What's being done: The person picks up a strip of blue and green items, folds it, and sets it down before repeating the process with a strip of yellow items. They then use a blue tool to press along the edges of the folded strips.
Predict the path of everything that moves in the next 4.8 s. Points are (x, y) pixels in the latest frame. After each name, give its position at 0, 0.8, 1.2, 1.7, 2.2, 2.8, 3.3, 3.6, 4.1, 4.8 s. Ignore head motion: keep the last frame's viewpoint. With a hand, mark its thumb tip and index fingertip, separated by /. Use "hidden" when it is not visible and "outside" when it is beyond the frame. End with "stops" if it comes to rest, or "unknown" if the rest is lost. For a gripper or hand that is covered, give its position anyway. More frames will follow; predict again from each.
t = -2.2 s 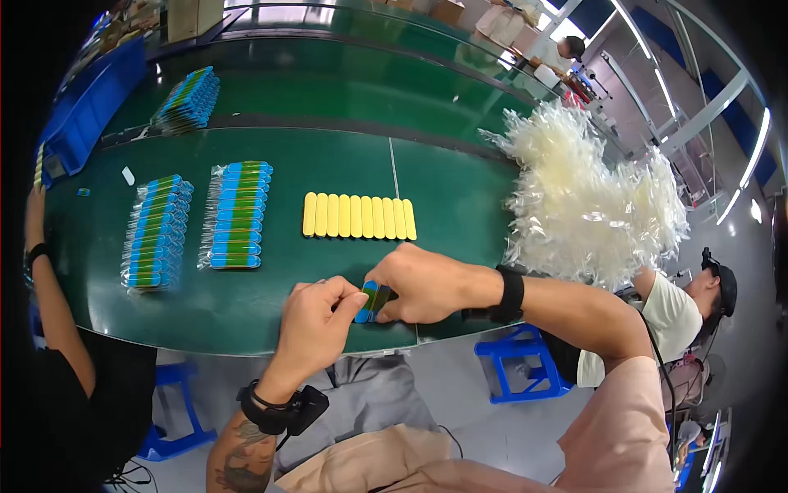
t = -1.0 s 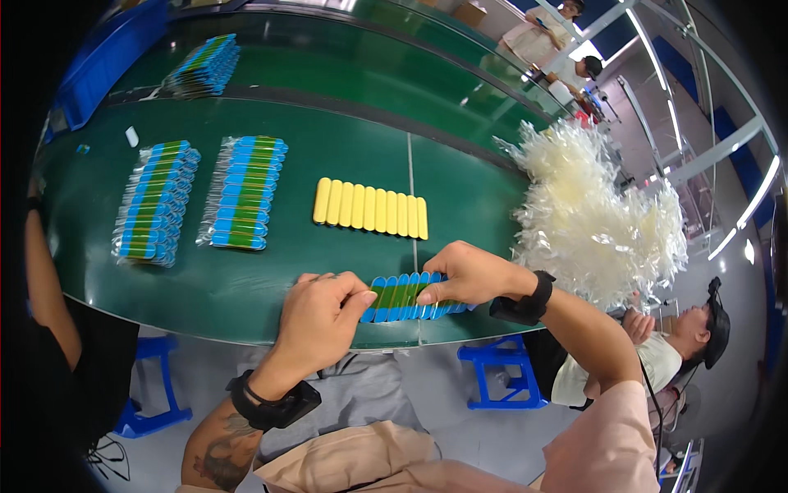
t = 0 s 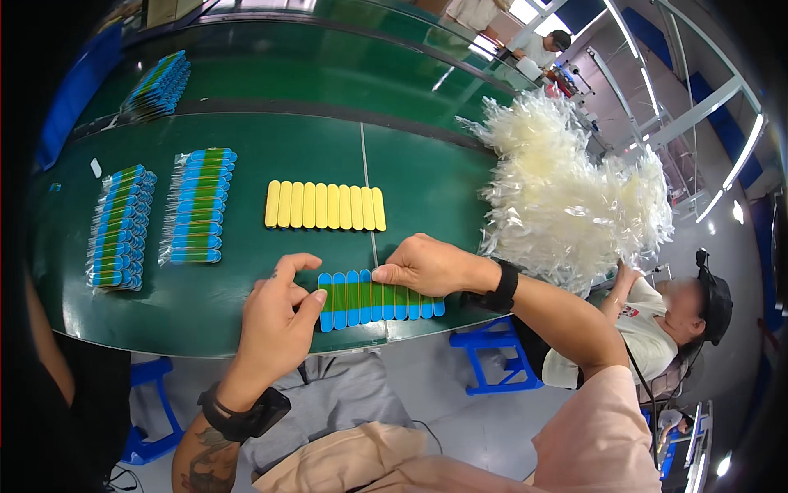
strip of blue-green and yellow nail files: (380, 299) (373, 315) (430, 216) (345, 215) (341, 220) (322, 206) stops
clear plastic film strip: hidden hidden (375, 312) (375, 312) (375, 312) (375, 312) (375, 312) (375, 312) (589, 233) (718, 166)
left hand: (314, 293)/(315, 277) (325, 330)/(334, 318) (304, 244)/(309, 241) (285, 204)/(278, 194) (275, 207)/(273, 200) (282, 184)/(274, 180) (276, 237)/(278, 179) (281, 233)/(281, 176) (282, 273)/(285, 258) (289, 291)/(288, 272)
right hand: (369, 283)/(397, 283) (442, 314)/(430, 305) (535, 227)/(532, 212) (386, 193)/(389, 194) (391, 202)/(384, 199) (361, 186)/(363, 184) (369, 241)/(365, 183) (367, 242)/(367, 183) (325, 318)/(336, 303) (746, 133)/(742, 143)

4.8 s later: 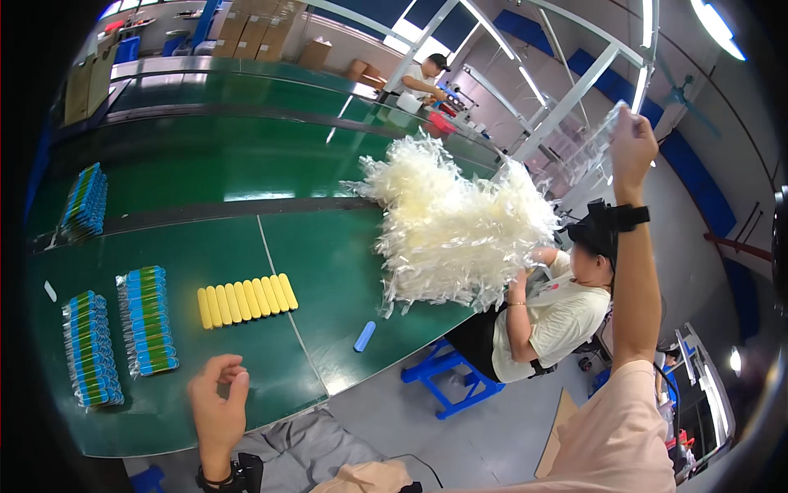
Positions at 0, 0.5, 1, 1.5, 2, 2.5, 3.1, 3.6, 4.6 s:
strip of blue-green and yellow nail files: (150, 320) (150, 320) (150, 320) (148, 324) (136, 240) (184, 348) (312, 372) (322, 380) (320, 387)
small blue stick tool: (364, 336) (364, 336) (364, 336) (364, 336) (364, 336) (364, 336) (364, 336) (364, 336) (298, 366)
left hand: (242, 376)/(236, 361) (262, 375)/(254, 361) (274, 375)/(264, 363) (248, 380)/(238, 372) (220, 374)/(190, 346) (247, 395)/(183, 386) (274, 402)/(274, 389) (290, 417)/(297, 401) (253, 391)/(244, 371)
right hand: (614, 107)/(611, 118) (461, 192)/(473, 194) (192, 365)/(154, 340) (184, 361)/(163, 339) (158, 218)/(162, 219) (214, 306)/(200, 293) (351, 344)/(352, 338) (373, 364)/(356, 367) (311, 362)/(308, 354)

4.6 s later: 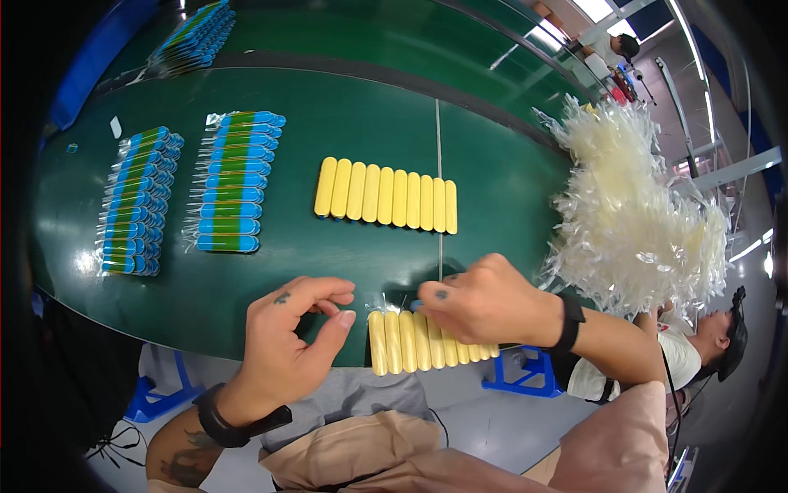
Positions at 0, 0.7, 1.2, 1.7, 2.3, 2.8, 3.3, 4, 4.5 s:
strip of blue-green and yellow nail files: (427, 341) (427, 341) (427, 341) (447, 295) (399, 297) (411, 297) (408, 290) (410, 291) (412, 282)
small blue stick tool: (417, 304) (472, 301) (503, 298) (509, 275) (523, 262) stops
left hand: (345, 319)/(346, 289) (301, 322)/(324, 291) (365, 367)/(361, 322) (388, 290)/(381, 284) (383, 289)/(371, 294) (386, 289)/(376, 296) (379, 283)/(376, 286) (380, 285)/(375, 292) (387, 282)/(379, 290)
right hand: (437, 305)/(439, 295) (419, 309)/(444, 298) (499, 308)/(522, 301) (506, 263)/(514, 252) (388, 311)/(401, 295) (405, 324)/(418, 302) (420, 308)/(426, 291) (425, 312)/(426, 291) (424, 304)/(427, 286)

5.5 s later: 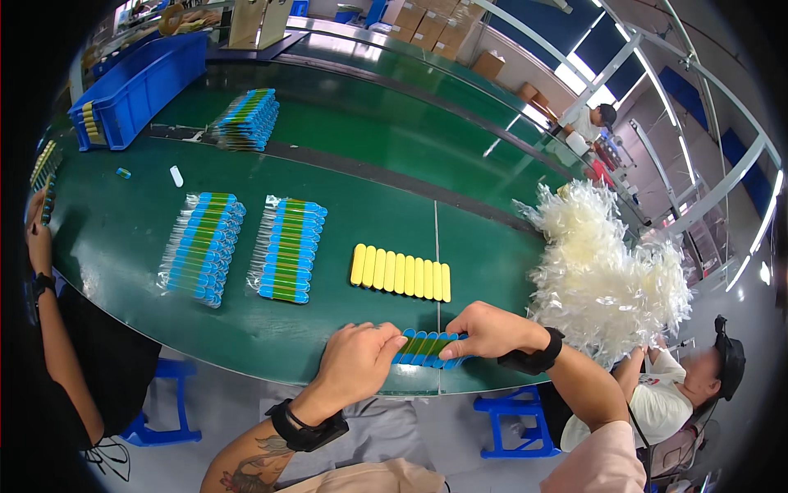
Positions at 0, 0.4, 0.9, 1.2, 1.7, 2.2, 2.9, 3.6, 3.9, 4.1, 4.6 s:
strip of blue-green and yellow nail files: (426, 349) (430, 344) (438, 348) (433, 344) (439, 392) (425, 364) (397, 273) stops
clear plastic film strip: hidden hidden hidden hidden (437, 359) (437, 359) (437, 359) (437, 359) (437, 359) (485, 339) (599, 275)
left hand: (402, 339)/(394, 346) (399, 337)/(391, 343) (391, 333)/(393, 321) (395, 357)/(399, 336) (388, 412)/(396, 405) (361, 354)/(359, 341) (362, 251)/(356, 243) (349, 293)/(370, 235) (368, 337)/(386, 293) (378, 355)/(382, 323) (383, 356)/(384, 332)
right hand: (440, 357)/(459, 347) (439, 342)/(461, 343) (431, 322)/(455, 332) (443, 358)/(453, 332) (493, 403)/(497, 397) (476, 352)/(471, 341) (436, 272)/(436, 262) (434, 309)/(440, 261) (422, 387)/(410, 334) (394, 369)/(394, 348) (641, 231)/(632, 236)

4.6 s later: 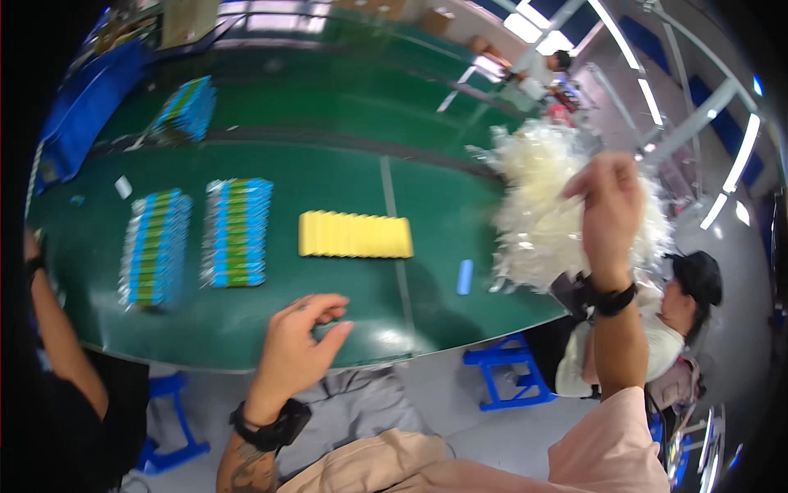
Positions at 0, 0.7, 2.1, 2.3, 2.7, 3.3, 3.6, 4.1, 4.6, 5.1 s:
strip of blue-green and yellow nail files: (239, 232) (239, 232) (232, 234) (233, 233) (296, 128) (307, 97) (256, 233) (346, 302) (412, 359) (405, 355)
left hand: (343, 328)/(340, 302) (353, 336)/(347, 312) (330, 327)/(325, 314) (284, 320)/(269, 294) (282, 317)/(252, 281) (279, 316)/(245, 275) (286, 315)/(246, 288) (292, 332)/(298, 314) (352, 360)/(371, 350) (348, 403)/(359, 366)
right hand: (600, 157)/(591, 164) (592, 181)/(598, 187) (264, 278)/(249, 259) (260, 265)/(256, 256) (317, 82)/(318, 88) (327, 53)/(328, 62) (264, 166)/(278, 178) (408, 276)/(382, 267) (473, 346)/(463, 342) (474, 325)/(455, 310)

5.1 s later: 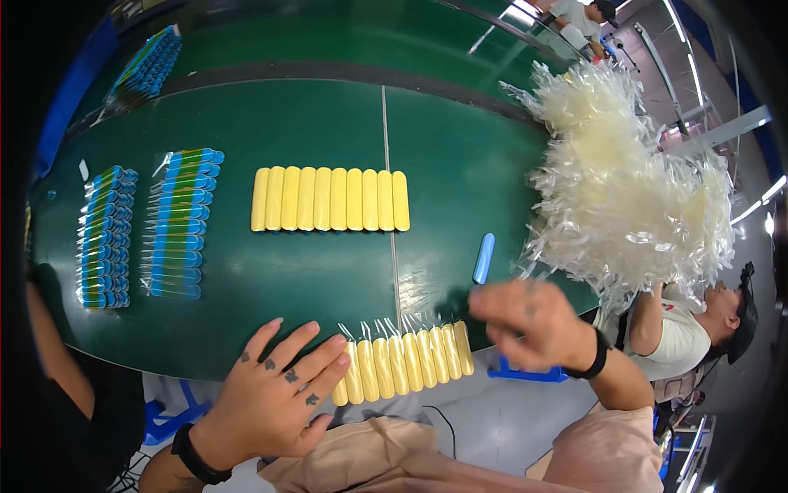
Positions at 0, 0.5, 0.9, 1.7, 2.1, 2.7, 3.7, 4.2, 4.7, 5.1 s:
strip of blue-green and yellow nail files: (400, 364) (396, 370) (396, 370) (396, 370) (396, 370) (406, 360) (368, 323) (380, 329) (384, 324) (397, 325)
small blue stick tool: (484, 258) (465, 312) (335, 340) (403, 329) (396, 327) hidden hidden hidden hidden hidden
left hand: (325, 413)/(339, 372) (293, 344)/(295, 321) (297, 340)/(295, 321) (295, 339)/(296, 322) (266, 327)/(280, 312) (342, 360)/(346, 325) (347, 320)/(342, 327) stops
right hand: (498, 328)/(477, 308) (478, 314)/(485, 303) (365, 342)/(365, 334) (419, 335)/(437, 331) (421, 331)/(425, 326) (453, 286)/(464, 267) (373, 340)/(380, 320) (385, 342)/(411, 318) (396, 334)/(429, 315) (404, 305)/(450, 305)

